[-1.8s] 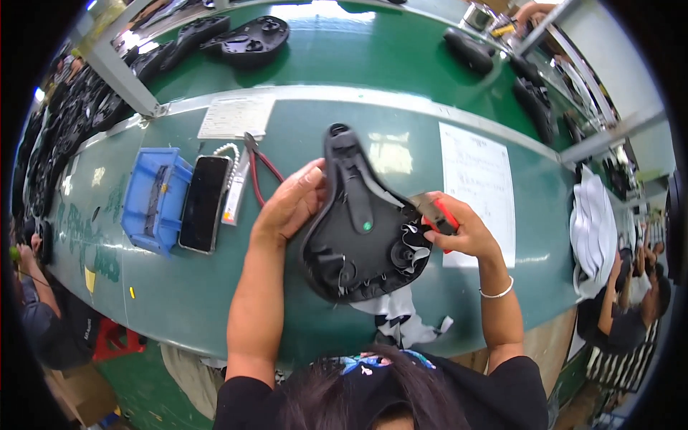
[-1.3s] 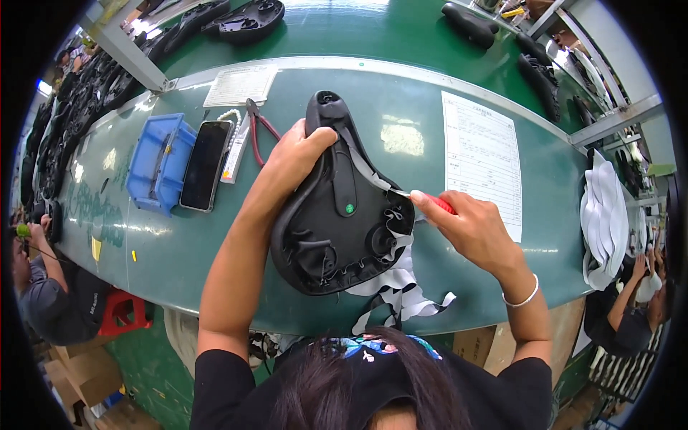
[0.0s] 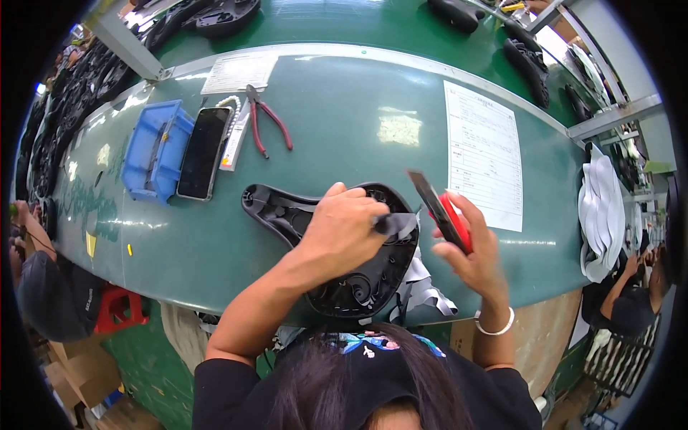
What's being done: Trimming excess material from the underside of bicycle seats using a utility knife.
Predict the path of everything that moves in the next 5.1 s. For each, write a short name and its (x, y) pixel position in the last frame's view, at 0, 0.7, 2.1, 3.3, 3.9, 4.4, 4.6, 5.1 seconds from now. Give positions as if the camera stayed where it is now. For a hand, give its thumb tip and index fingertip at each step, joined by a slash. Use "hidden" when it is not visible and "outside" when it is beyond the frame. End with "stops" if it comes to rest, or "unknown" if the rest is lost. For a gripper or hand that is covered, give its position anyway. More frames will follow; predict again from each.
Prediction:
red utility knife: (444, 215) (425, 240) (447, 224) (421, 232) (409, 3) (499, 74) (364, 233) (440, 197)
black bicycle seat: (344, 249) (346, 246) (385, 254) (314, 25) outside stops
black bicycle seat: (455, 13) (455, 13) (455, 13) (455, 13) outside (438, 43) (386, 122) (339, 187)
black and white trimming strip: (396, 225) (454, 328) (383, 192) (353, 201) (347, 203) stops
left hand: (385, 226)/(377, 219) (448, 345)/(432, 322) (358, 198)/(348, 179) (345, 169)/(343, 160) (379, 143)/(374, 148) (368, 116)/(371, 113) (329, 99)/(351, 99) (337, 130)/(335, 132)
right hand: (437, 243)/(448, 197) (428, 263)/(433, 226) (471, 252)/(458, 218) (428, 231)/(403, 211) outside (472, 68)/(476, 58) (400, 228)/(389, 206) (448, 219)/(436, 182)

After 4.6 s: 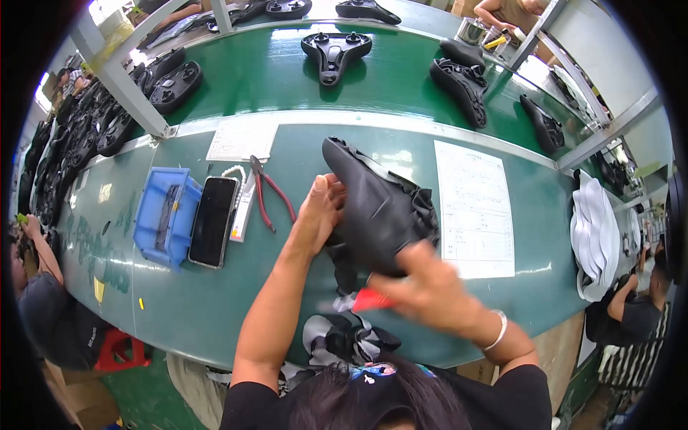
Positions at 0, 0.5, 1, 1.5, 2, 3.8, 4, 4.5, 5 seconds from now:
red utility knife: (363, 301) (430, 263) (407, 319) (465, 229) (421, 288) (422, 272) (428, 292) (456, 310) (461, 166)
black bicycle seat: (378, 213) (342, 272) (339, 284) (341, 333) (354, 332) (351, 327) (360, 327) (354, 333) (297, 52)
black and white trimming strip: hidden hidden (391, 264) (415, 255) (378, 253) (376, 276) (341, 253) (336, 249) (403, 305)
left hand: (326, 180)/(345, 172) (335, 213)/(333, 210) (314, 241)/(311, 232) (287, 289)/(242, 270) (381, 271)/(372, 269) (380, 228)/(372, 248) (352, 165)/(348, 204) (351, 254)/(338, 244) (388, 251)/(375, 254)
right hand: (396, 293)/(384, 277) (439, 280)/(426, 252) (405, 338)/(414, 304) (435, 250)/(448, 222) (428, 305)/(435, 268) (437, 290)/(421, 262) (445, 320)/(437, 285) (440, 327)/(449, 305) (447, 175)/(454, 160)

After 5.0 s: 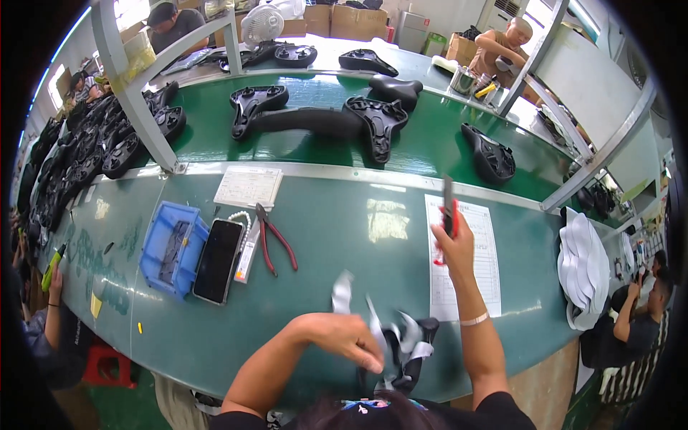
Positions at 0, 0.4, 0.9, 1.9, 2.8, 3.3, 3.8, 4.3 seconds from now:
red utility knife: (448, 218) (382, 143) (347, 277) (397, 358) (408, 321) (385, 335) (393, 309) (416, 339)
black bicycle seat: (306, 121) (277, 169) stops
black bicycle seat: (378, 121) (378, 112) (323, 232) (328, 328) (324, 351) (322, 348) (331, 329) (350, 357)
black and white trimming strip: (392, 344) (403, 360) stops
black and white trimming strip: hidden hidden hidden (380, 324) (351, 301) (302, 270) (308, 272) (169, 331)
left hand: (380, 298)/(368, 301) (359, 253)/(354, 262) (354, 277)/(348, 255) (311, 296)/(311, 292) (352, 313)/(351, 312) (330, 300)/(332, 283) (288, 261)/(307, 266) (140, 293)/(164, 274)
right hand: (436, 227)/(442, 213) (370, 142)/(374, 136) (342, 287)/(337, 259) (397, 377)/(401, 345) (400, 343)/(404, 305) (391, 354)/(392, 323) (415, 325)/(398, 303) (431, 353)/(416, 329)

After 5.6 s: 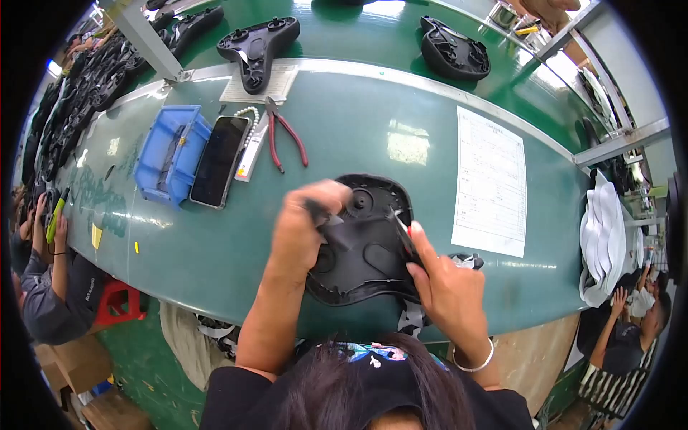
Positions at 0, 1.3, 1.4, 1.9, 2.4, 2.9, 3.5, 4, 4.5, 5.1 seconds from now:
red utility knife: (407, 239) (515, 205) (490, 224) (437, 40) outside (419, 10) (550, 181) (453, 74) (428, 95) (437, 255)
black bicycle seat: (360, 245) (333, 175) (271, 82) (231, 28) stops
black bicycle seat: (454, 51) (454, 51) (454, 51) (454, 51) (454, 51) (454, 51) (454, 51) (424, 42) (395, 57) (346, 238)
black bicycle seat: hidden outside outside outside outside (373, 11) (491, 157) (500, 181) stops
black and white trimming strip: (326, 220) (267, 186) (277, 180) (410, 207) (398, 229) (409, 209) (374, 273) (214, 327) hidden hidden
left hand: (315, 193)/(309, 213) (270, 159)/(293, 159) (239, 110)/(269, 99) (419, 199)/(414, 194) (406, 194)/(413, 169) (411, 180)/(412, 180) (405, 242)/(410, 225) (214, 327)/(201, 322) (260, 292)/(270, 294) (329, 193)/(327, 183)
right hand: (419, 272)/(419, 231) (482, 211)/(485, 202) (471, 232)/(479, 218) (416, 49)/(417, 48) outside (406, 3)/(413, 4) (538, 172)/(536, 168) (438, 64)/(442, 62) (419, 92)/(417, 95) (434, 267)/(443, 240)

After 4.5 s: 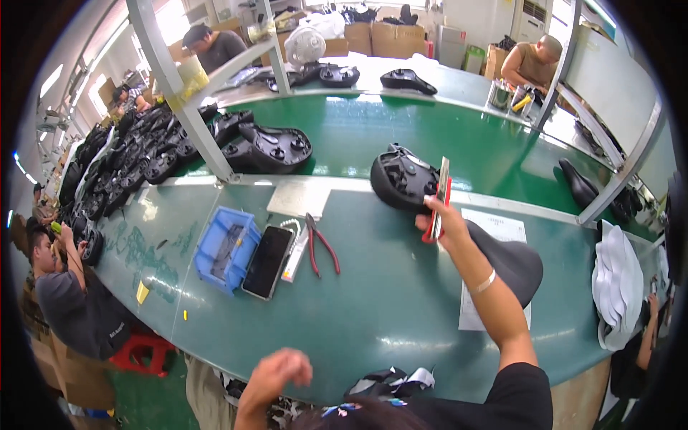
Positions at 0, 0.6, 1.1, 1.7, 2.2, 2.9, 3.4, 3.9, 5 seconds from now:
red utility knife: (439, 202) (446, 335) (439, 331) (418, 312) (444, 328) (431, 373) (426, 341) (417, 361) (433, 328)
black bicycle seat: (406, 180) (366, 322) (364, 321) (361, 349) (372, 360) (374, 361) (367, 353) (363, 345) (367, 362)
black and white trimming strip: hidden hidden hidden (405, 329) (403, 337) (345, 327) (397, 320) (326, 286) (282, 340)
left hand: (299, 360)/(307, 364) (358, 290)/(358, 282) (373, 286)/(366, 281) (340, 332)/(331, 316) (407, 339)/(390, 342) (330, 300)/(332, 317) (404, 320)/(390, 323) (304, 266)/(321, 276) (230, 300)/(267, 334)
right hand: (430, 202)/(430, 203) (443, 345)/(450, 323) (442, 350)/(427, 328) (415, 331)/(429, 296) (439, 350)/(446, 315) (435, 393)/(437, 365) (429, 358)/(428, 330) (425, 381)/(427, 353) (456, 344)/(436, 326)

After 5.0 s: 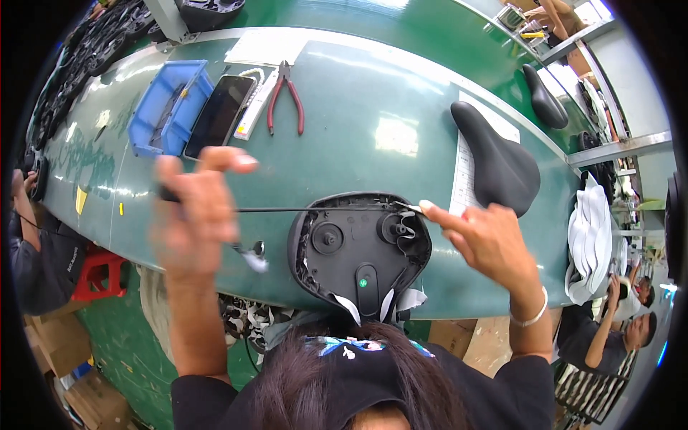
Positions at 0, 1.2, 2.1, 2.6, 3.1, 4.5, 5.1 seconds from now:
red utility knife: (425, 212) (471, 279) (353, 284) (434, 214) (430, 263) (416, 219) (408, 197)
black bicycle seat: (360, 253) (394, 242) (435, 12) stops
black bicycle seat: (500, 163) (500, 163) (360, 188) (343, 197) (337, 227) (349, 230) (366, 253)
black and white trimming strip: (220, 220) (299, 177) hidden hidden hidden hidden hidden
black and white trimming strip: hidden hidden hidden hidden (393, 233) (377, 174) (298, 227)
left hand: (141, 165)/(196, 214) (330, 187)/(320, 172) (291, 143)/(309, 151) (356, 139)/(342, 143) (305, 184)/(296, 178) (379, 165)/(377, 155) (305, 202)/(338, 229)
right hand: (450, 238)/(430, 209) (451, 293)/(465, 266) (378, 284)/(370, 265) (433, 239)/(426, 202) (418, 282)/(439, 245) (421, 248)/(426, 211) (434, 212)/(410, 187)

